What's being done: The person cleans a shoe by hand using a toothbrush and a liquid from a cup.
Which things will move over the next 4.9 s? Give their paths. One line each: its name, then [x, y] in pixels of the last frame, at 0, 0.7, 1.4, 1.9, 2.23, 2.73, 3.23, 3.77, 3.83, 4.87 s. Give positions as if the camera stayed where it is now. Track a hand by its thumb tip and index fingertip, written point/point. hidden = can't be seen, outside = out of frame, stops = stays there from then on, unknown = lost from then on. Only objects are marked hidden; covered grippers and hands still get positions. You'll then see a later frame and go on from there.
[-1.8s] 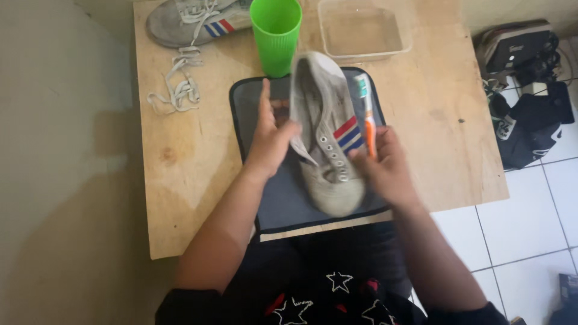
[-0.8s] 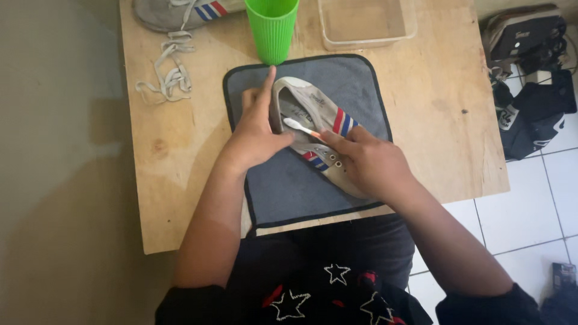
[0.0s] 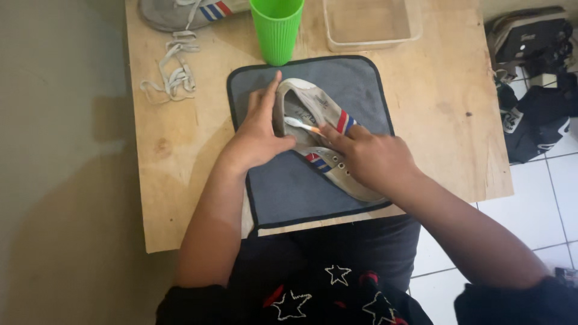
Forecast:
orange and white toothbrush: [322, 133] [318, 124] [319, 116] [330, 127] [345, 123] [340, 125] [375, 94] [376, 87] [381, 77] hidden
left hand: [290, 141]/[277, 72] [293, 141]/[278, 72] [290, 128]/[278, 72] [290, 132]/[278, 73] [298, 128]/[275, 69] [326, 157]/[310, 154] [315, 148]/[300, 155] [322, 152]/[311, 89] [322, 153]/[307, 81] [325, 152]/[285, 58]
right hand: [348, 150]/[320, 128] [335, 138]/[313, 118] [338, 135]/[316, 115] [355, 142]/[330, 125] [361, 145]/[353, 126] [349, 148]/[360, 136] [370, 124]/[373, 128] [378, 120]/[385, 105] [385, 111]/[390, 97] unknown

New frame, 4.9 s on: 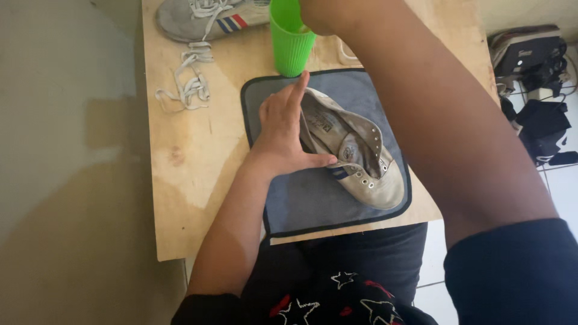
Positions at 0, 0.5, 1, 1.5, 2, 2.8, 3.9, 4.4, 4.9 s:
orange and white toothbrush: hidden hidden [362, 21] [379, 167] [358, 150] [343, 144] [330, 138] [349, 133] [334, 128]
left hand: [338, 164]/[303, 73] [337, 166]/[303, 75] [336, 165]/[304, 79] [331, 166]/[307, 82] [333, 166]/[311, 83] [332, 165]/[310, 81] [312, 139]/[313, 82] [313, 139]/[313, 80] [310, 143]/[315, 83]

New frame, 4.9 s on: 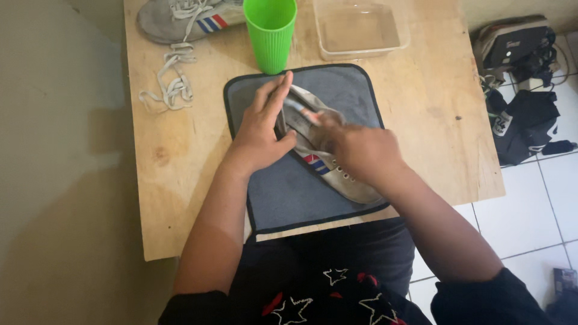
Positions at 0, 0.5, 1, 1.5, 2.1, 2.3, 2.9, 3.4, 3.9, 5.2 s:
orange and white toothbrush: [315, 119] [317, 131] [347, 139] [338, 139] [347, 147] [334, 137] [342, 136] [336, 129] [325, 136] [320, 129]
right hand: [340, 139]/[321, 125] [346, 148]/[327, 136] [372, 161]/[353, 144] [367, 167]/[348, 149] [377, 170]/[352, 149] [362, 164]/[348, 146] [363, 164]/[343, 137] [354, 152]/[338, 133] [347, 155]/[325, 137] [343, 141]/[323, 128]

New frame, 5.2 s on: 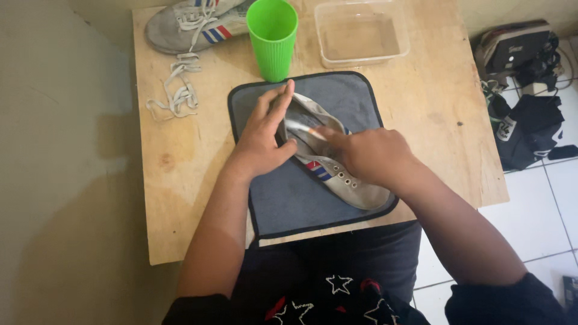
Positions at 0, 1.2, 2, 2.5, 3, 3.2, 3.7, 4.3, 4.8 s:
orange and white toothbrush: [322, 136] [328, 134] [324, 146] [336, 142] [336, 141] [336, 136] [343, 144] [328, 141] [324, 131]
right hand: [345, 148]/[325, 135] [351, 148]/[331, 135] [346, 155]/[327, 146] [356, 159]/[343, 149] [354, 150]/[350, 140] [357, 152]/[351, 145] [360, 161]/[351, 142] [353, 163]/[332, 141] [345, 156]/[323, 131]

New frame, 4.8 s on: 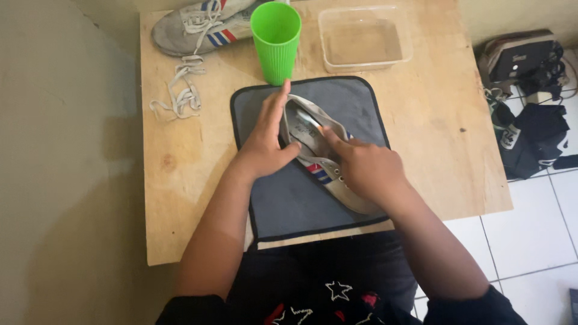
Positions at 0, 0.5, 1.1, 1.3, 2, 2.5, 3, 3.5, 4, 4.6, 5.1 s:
orange and white toothbrush: [325, 134] [341, 143] [350, 150] [334, 129] [337, 144] [342, 150] [318, 131] [317, 133] [349, 159] [360, 154] [343, 136]
right hand: [346, 159]/[324, 134] [363, 168]/[335, 142] [375, 173]/[350, 152] [344, 152]/[328, 130] [353, 165]/[332, 145] [367, 174]/[340, 151] [341, 152]/[318, 136] [343, 151]/[315, 134] [375, 181]/[352, 166] [383, 178]/[359, 155] [361, 164]/[337, 135]

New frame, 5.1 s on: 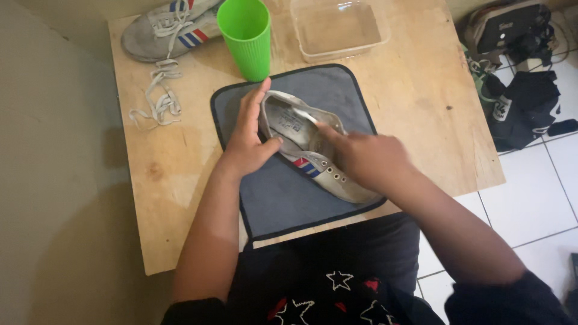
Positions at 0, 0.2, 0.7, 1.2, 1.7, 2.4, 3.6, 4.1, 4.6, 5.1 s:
orange and white toothbrush: [325, 127] [341, 148] [330, 133] [301, 128] [304, 119] [317, 120] [312, 115] [301, 123] [304, 130] [313, 128]
right hand: [346, 154]/[320, 127] [367, 172]/[343, 150] [350, 160]/[325, 133] [320, 147]/[297, 127] [321, 145]/[298, 121] [337, 142]/[311, 123] [331, 135]/[308, 118] [326, 145]/[302, 130] [337, 150]/[307, 132] [332, 148]/[320, 140]

